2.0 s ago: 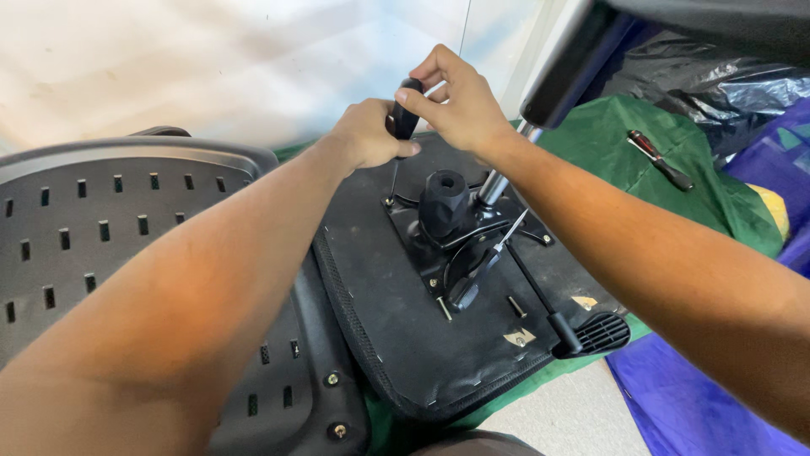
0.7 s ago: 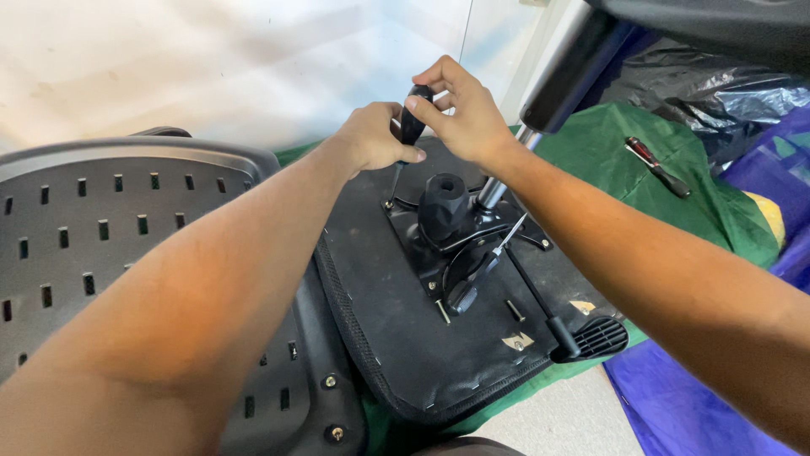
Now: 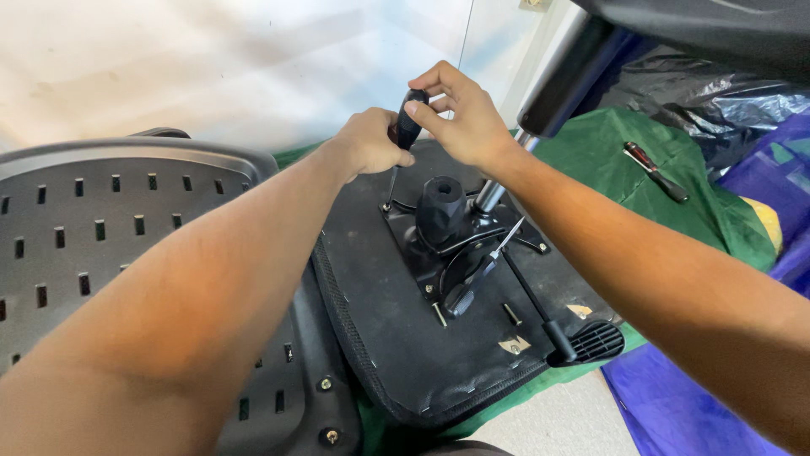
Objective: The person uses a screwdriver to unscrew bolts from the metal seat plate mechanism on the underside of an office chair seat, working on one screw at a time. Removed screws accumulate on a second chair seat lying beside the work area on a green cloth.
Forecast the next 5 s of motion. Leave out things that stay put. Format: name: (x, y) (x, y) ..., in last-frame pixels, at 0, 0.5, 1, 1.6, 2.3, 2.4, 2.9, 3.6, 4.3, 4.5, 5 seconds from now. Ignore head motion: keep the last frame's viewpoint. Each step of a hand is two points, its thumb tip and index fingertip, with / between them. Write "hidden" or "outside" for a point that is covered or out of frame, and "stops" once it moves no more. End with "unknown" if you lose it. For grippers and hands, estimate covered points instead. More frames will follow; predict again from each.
right hand: (409, 109)/(414, 88) (410, 105)/(411, 84) (413, 101)/(424, 79) (406, 105)/(413, 79) (395, 114)/(404, 90) (400, 109)/(401, 85) (397, 110)/(409, 84) (400, 106)/(414, 89) (402, 109)/(406, 85) (406, 107)/(395, 86) (407, 107)/(397, 73)

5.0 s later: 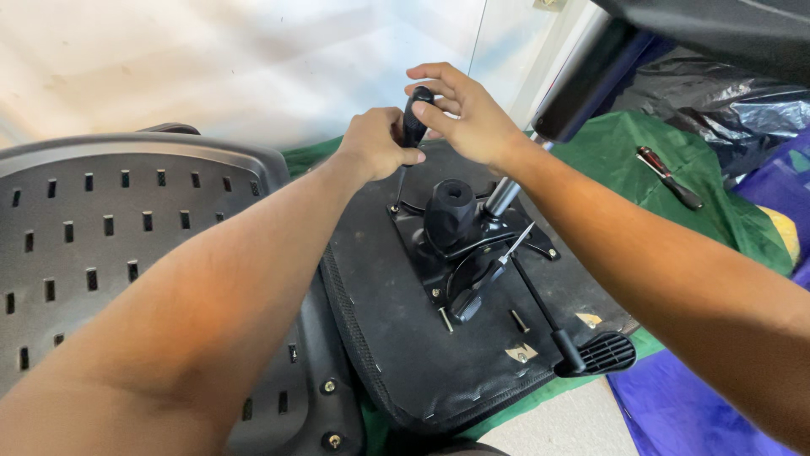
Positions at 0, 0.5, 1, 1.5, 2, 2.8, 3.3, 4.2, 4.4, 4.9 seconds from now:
right hand: (416, 110)/(408, 75) (409, 115)/(408, 90) (405, 113)/(409, 91) (408, 110)/(416, 84) (408, 110)/(409, 101) (410, 114)/(417, 91) (410, 108)/(424, 90) (423, 106)/(435, 93) (418, 104)/(422, 90) (424, 113)/(421, 87)

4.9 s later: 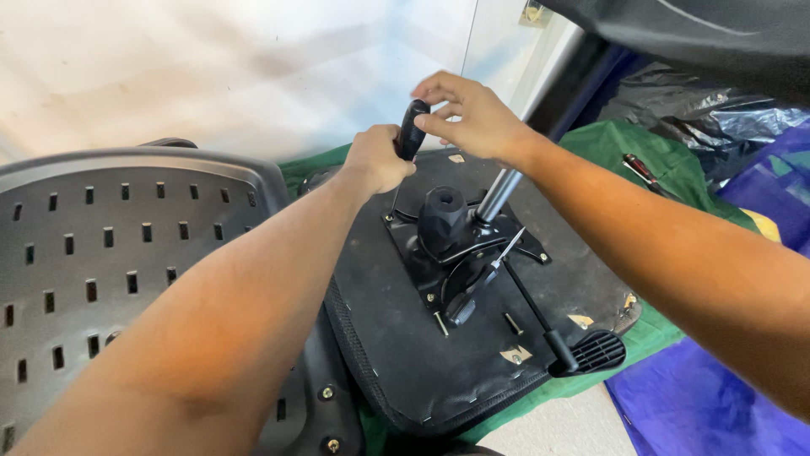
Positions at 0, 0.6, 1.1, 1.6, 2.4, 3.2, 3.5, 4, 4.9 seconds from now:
right hand: (418, 124)/(415, 99) (424, 135)/(420, 101) (415, 135)/(430, 115) (416, 133)/(418, 113) (418, 129)/(429, 109) (426, 127)/(440, 110) (429, 126)/(418, 98) (413, 121)/(435, 105) (421, 110)/(432, 96)

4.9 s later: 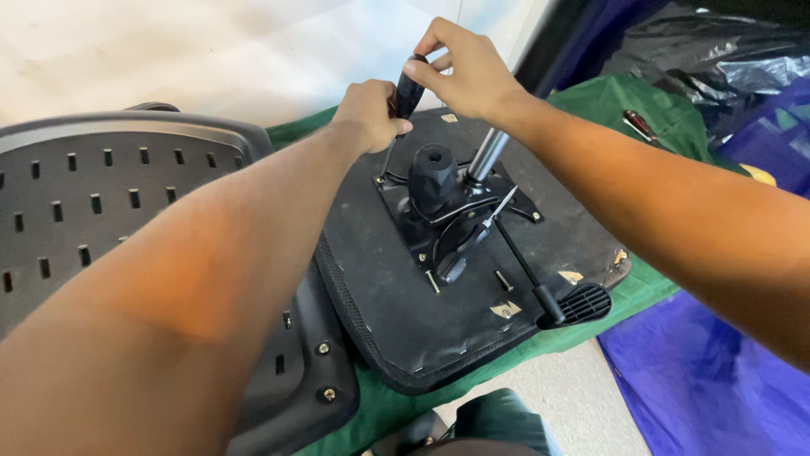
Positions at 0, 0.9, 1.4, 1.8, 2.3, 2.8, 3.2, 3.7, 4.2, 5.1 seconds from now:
black-handled screwdriver: (405, 104) (397, 108) (405, 110) (405, 107) (407, 108) (407, 112) (402, 116) (399, 119) (406, 122) (401, 115)
left hand: (407, 129)/(395, 112) (402, 129)/(393, 109) (410, 133)/(400, 109) (413, 132)/(396, 101) (407, 131)/(398, 112) (416, 140)/(397, 104) (407, 140)/(394, 103) (411, 143)/(388, 116) (422, 147)/(407, 110) (411, 141)/(397, 106)
right hand: (409, 69)/(421, 54) (404, 80)/(401, 55) (395, 80)/(429, 68) (400, 75)/(419, 64) (411, 82)/(411, 64) (398, 87)/(428, 71) (408, 97)/(403, 68) (384, 99)/(388, 77) (395, 97)/(401, 82) (406, 95)/(402, 50)

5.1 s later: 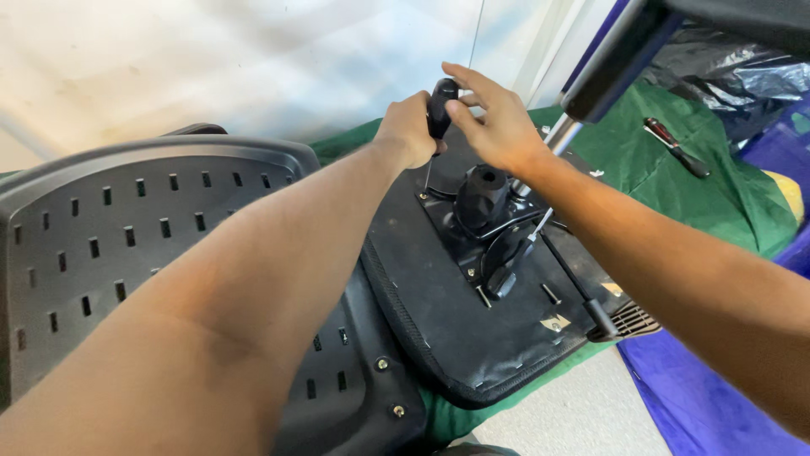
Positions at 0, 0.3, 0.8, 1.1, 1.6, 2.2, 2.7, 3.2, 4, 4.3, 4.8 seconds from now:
black-handled screwdriver: (438, 125) (438, 123) (441, 125) (449, 124) (453, 124) (442, 121) (443, 123) (444, 127) (394, 75) (380, 78) (409, 97)
left hand: (444, 150)/(429, 116) (441, 146)/(434, 116) (452, 151)/(437, 123) (458, 149)/(442, 123) (451, 146)/(446, 130) (450, 145)/(436, 124) (450, 151)/(432, 130) (453, 158)/(444, 136) (401, 101)/(398, 79) (388, 102)/(389, 84) (428, 118)/(414, 97)
right hand: (449, 108)/(446, 64) (446, 108)/(439, 70) (441, 95)/(451, 69) (449, 95)/(454, 78) (451, 91)/(451, 81) (451, 97)/(448, 66) (436, 103)/(465, 78) (435, 100)/(459, 77) (408, 62)/(414, 18) (397, 59)/(388, 20) (411, 72)/(416, 35)

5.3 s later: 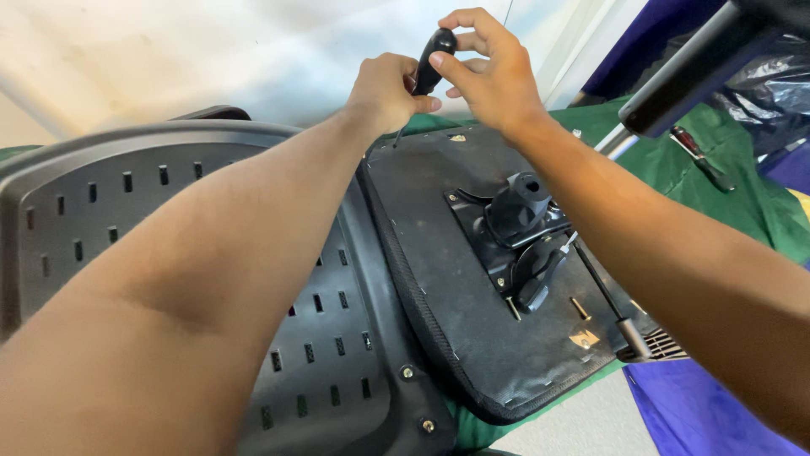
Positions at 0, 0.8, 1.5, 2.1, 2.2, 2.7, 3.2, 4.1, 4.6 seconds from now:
left hand: (435, 109)/(418, 93) (420, 103)/(409, 91) (426, 108)/(413, 91) (424, 118)/(412, 98) (427, 114)/(413, 93) (423, 119)/(419, 94) (418, 113)/(415, 87) (415, 117)/(410, 89) (423, 111)/(415, 85)
right hand: (438, 59)/(445, 23) (421, 62)/(427, 28) (420, 57)/(427, 36) (430, 63)/(427, 33) (431, 61)/(428, 32) (429, 73)/(431, 29) (430, 71)/(432, 43) (416, 67)/(412, 37) (424, 63)/(431, 30)

